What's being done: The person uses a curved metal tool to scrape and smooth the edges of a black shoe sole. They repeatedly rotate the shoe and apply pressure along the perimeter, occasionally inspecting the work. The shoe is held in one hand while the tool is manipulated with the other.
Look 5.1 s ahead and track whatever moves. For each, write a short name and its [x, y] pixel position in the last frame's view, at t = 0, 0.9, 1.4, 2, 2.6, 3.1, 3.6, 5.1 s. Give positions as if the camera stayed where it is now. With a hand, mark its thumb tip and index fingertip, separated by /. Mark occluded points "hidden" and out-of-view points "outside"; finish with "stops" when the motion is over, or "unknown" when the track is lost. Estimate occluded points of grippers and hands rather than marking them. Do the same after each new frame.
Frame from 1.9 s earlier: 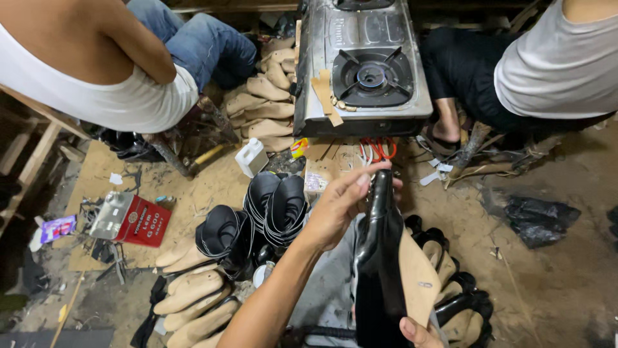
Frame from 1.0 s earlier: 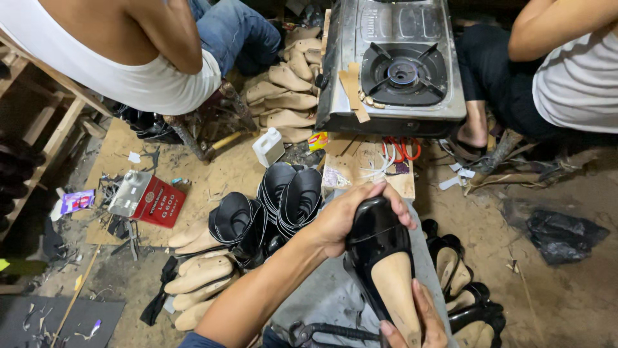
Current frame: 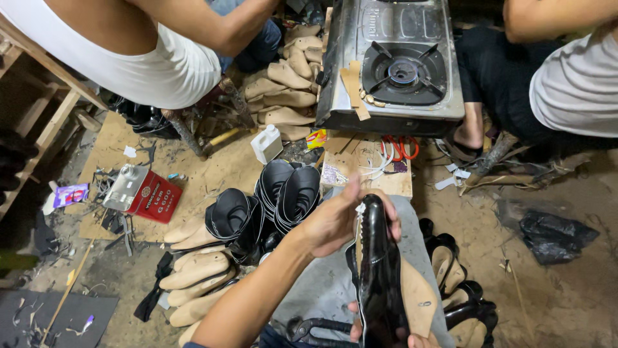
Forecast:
black shoe on wooden last: [389, 278] [331, 208] [331, 213] [337, 214] [347, 216] [362, 211] [361, 206] [340, 192]
curved metal hammer with black handle: hidden [390, 333] [445, 233] [398, 219] [424, 197] [420, 182] [446, 222] [385, 235]
left hand: [354, 176]/[392, 219] [331, 203]/[321, 173] [327, 203]/[318, 180] [332, 203]/[325, 180] [351, 204]/[342, 181] [370, 197]/[366, 167] [370, 186]/[364, 163] [331, 164]/[323, 137]
right hand: [413, 336]/[384, 264] [426, 326]/[432, 309] [414, 247]/[406, 239] [380, 243]/[380, 242] [399, 221]/[401, 213] [418, 221]/[407, 192] [399, 221]/[416, 202] [370, 248]/[379, 240]

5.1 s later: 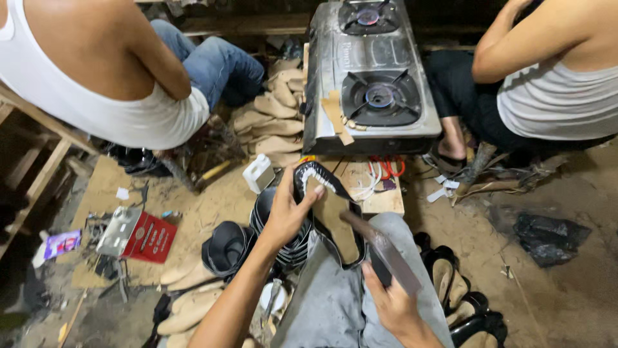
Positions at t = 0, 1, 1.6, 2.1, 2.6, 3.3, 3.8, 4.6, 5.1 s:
black shoe on wooden last: [332, 215] [399, 276] [403, 287] [405, 294] [380, 241] [368, 254] [396, 260] [368, 266] [371, 263]
curved metal hammer with black handle: [381, 253] hidden hidden hidden outside stops
left hand: [321, 189]/[311, 163] [391, 239]/[389, 182] [377, 224]/[391, 199] [374, 221]/[394, 208] [369, 271]/[367, 244] [358, 268]/[357, 236] [349, 265]/[355, 306] [372, 242]/[372, 206] [372, 246]/[375, 209]
right hand: [368, 268]/[376, 259] [433, 320]/[389, 282] [418, 337]/[420, 295] [418, 336]/[423, 288] [383, 318]/[407, 269] [398, 307]/[423, 254] [386, 277]/[426, 224] [385, 239]/[385, 214] [391, 243]/[390, 216]

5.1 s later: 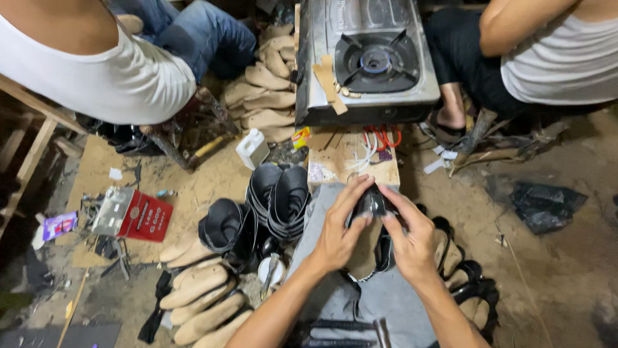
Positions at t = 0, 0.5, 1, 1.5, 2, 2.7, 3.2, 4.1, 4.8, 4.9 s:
black shoe on wooden last: [367, 234] [362, 222] [357, 260] [351, 171] [349, 172] [368, 174] [359, 169] [360, 191] [355, 262] [354, 264]
black-handled metal pincers: [333, 333] [333, 333] [333, 333] [333, 333] [326, 324] [405, 217] [373, 231] [344, 333] stops
left hand: [368, 217]/[371, 180] [363, 246]/[359, 191] [363, 281]/[333, 229] [357, 182]/[356, 129] [357, 170]/[351, 118] [374, 199]/[380, 150] [360, 176]/[360, 129] [351, 209]/[360, 164] [355, 287]/[340, 259] [354, 289]/[339, 263]
right hand: [387, 214]/[387, 187] [383, 243]/[383, 204] [380, 285]/[383, 261] [377, 238]/[386, 218] [326, 339]/[334, 328] [383, 238]/[386, 224] [362, 249]/[358, 242] [373, 203]/[374, 166] [375, 284]/[377, 260] [367, 292]/[374, 266]

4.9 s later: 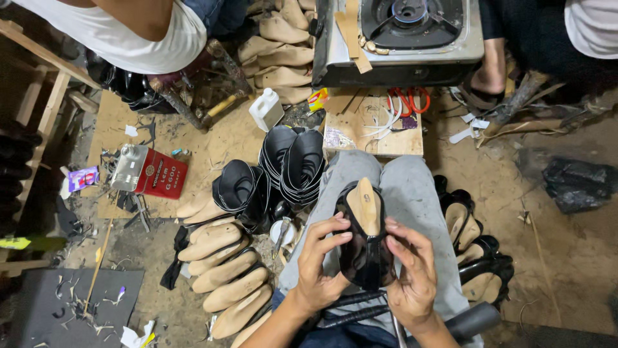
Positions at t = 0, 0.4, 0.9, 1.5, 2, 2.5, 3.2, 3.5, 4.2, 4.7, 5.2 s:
black shoe on wooden last: [365, 237] [364, 235] [344, 175] [386, 182] [390, 177] [388, 177] [379, 178] [383, 182] [386, 176] [387, 175] [387, 169]
black-handled metal pincers: [352, 307] [352, 307] [352, 307] [332, 296] [398, 229] [410, 206] [375, 224] [377, 229] [398, 215] [402, 205] [407, 198]
left hand: [363, 261]/[349, 235] [365, 261]/[350, 231] [337, 193]/[320, 155] [355, 197]/[350, 165] [371, 192]/[387, 161] [374, 193]/[382, 160] [344, 207]/[363, 177] [348, 210]/[367, 180] [366, 190]/[367, 159] [370, 187]/[375, 153] [379, 186]/[383, 148]
right hand: [376, 264]/[386, 241] [377, 265]/[386, 238] [392, 198]/[388, 163] [334, 313]/[343, 294] [405, 228]/[389, 223] [397, 213]/[397, 218] [372, 236]/[380, 226] [374, 239]/[388, 234] [404, 235]/[404, 226] [415, 224]/[410, 210] [421, 217]/[419, 209]

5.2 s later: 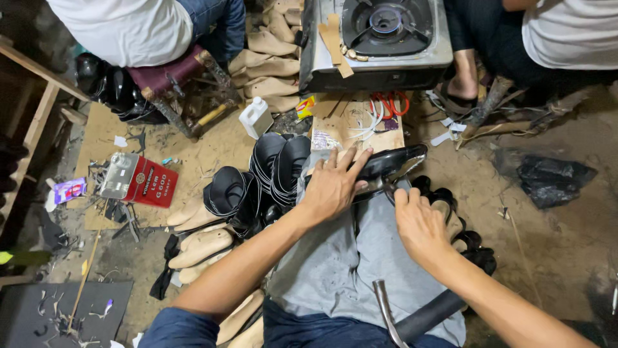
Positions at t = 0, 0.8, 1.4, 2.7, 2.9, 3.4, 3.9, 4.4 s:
black shoe on wooden last: [373, 167] [378, 168] [374, 165] [368, 172] [365, 184] [369, 177] [369, 179] [367, 174]
curved metal hammer with black handle: [420, 321] [420, 321] [420, 321] [398, 317] [442, 332] [436, 182] [428, 193] [404, 184]
black-handled metal pincers: [392, 193] [400, 186] [399, 181] [372, 276] stops
left hand: [365, 183]/[367, 147] [379, 171]/[382, 143] [379, 169]/[380, 146] [359, 203]/[369, 153] [354, 205]/[372, 159] [363, 195]/[383, 167] [363, 193]/[380, 166] [351, 186]/[344, 146]
right hand: [407, 212]/[404, 204] [414, 209]/[409, 196] [409, 200]/[406, 188] [428, 331]/[419, 314] [475, 333]/[459, 314] [414, 209]/[421, 212] [403, 217]/[401, 207] [387, 202]/[393, 197]

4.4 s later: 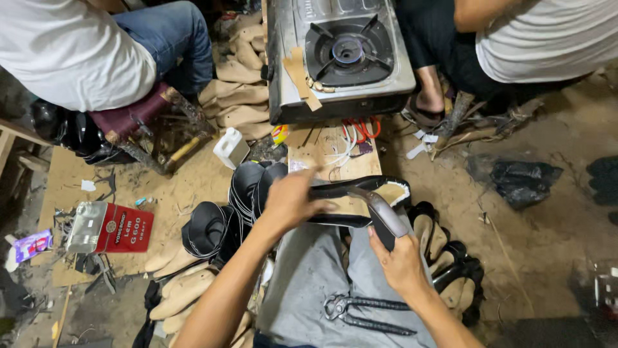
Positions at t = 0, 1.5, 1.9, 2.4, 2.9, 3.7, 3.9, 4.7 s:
black shoe on wooden last: [348, 200] [357, 198] [353, 199] [352, 202] [351, 201] [349, 220] [351, 227] [324, 205]
curved metal hammer with black handle: [383, 217] [360, 218] [383, 220] [410, 213] [466, 212] [436, 347] outside [455, 340]
black-handled metal pincers: [365, 312] [365, 312] [365, 312] [365, 312] [365, 312] [365, 312] [365, 312] [345, 308]
left hand: [333, 214]/[322, 174] [327, 206]/[318, 183] [325, 207]/[318, 185] [323, 209]/[316, 186] [322, 211]/[314, 187] [311, 244]/[307, 212] [305, 248]/[308, 217] [372, 207]/[378, 169]
right hand: [371, 228]/[376, 222] [358, 238]/[361, 230] [372, 233]/[378, 224] [395, 223]/[400, 218] [439, 215]/[427, 224] [464, 339]/[454, 334] [438, 329]/[446, 329] [350, 311]/[356, 299]

